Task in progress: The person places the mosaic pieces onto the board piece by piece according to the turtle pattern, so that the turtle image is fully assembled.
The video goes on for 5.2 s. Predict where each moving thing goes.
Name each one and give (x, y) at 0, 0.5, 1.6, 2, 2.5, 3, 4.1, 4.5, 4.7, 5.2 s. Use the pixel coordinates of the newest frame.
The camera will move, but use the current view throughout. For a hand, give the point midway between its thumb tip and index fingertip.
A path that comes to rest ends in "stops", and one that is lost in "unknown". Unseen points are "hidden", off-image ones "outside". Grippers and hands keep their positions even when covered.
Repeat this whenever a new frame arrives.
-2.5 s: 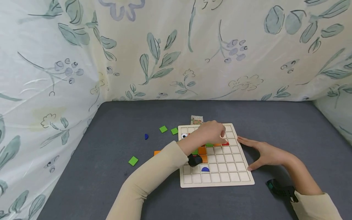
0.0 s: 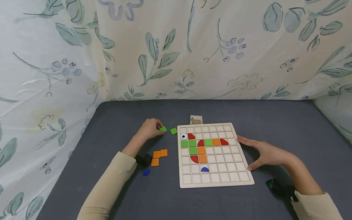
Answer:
green square tile: (163, 129) (164, 131) (197, 138) (218, 146) (220, 150) stops
left hand: (164, 131) (165, 133) (199, 140) (220, 149) (222, 154) (223, 154) (182, 152) (163, 151) (162, 152) (162, 158)

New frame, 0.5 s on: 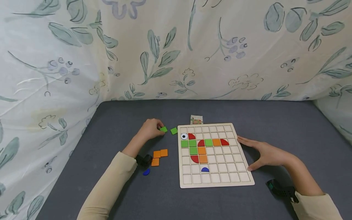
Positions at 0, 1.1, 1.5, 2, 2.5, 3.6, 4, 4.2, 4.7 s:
green square tile: (164, 130) (196, 137) (218, 146) (219, 149) stops
left hand: (165, 132) (199, 139) (220, 148) (222, 153) (223, 154) (182, 151) (163, 149) (162, 150) (162, 156)

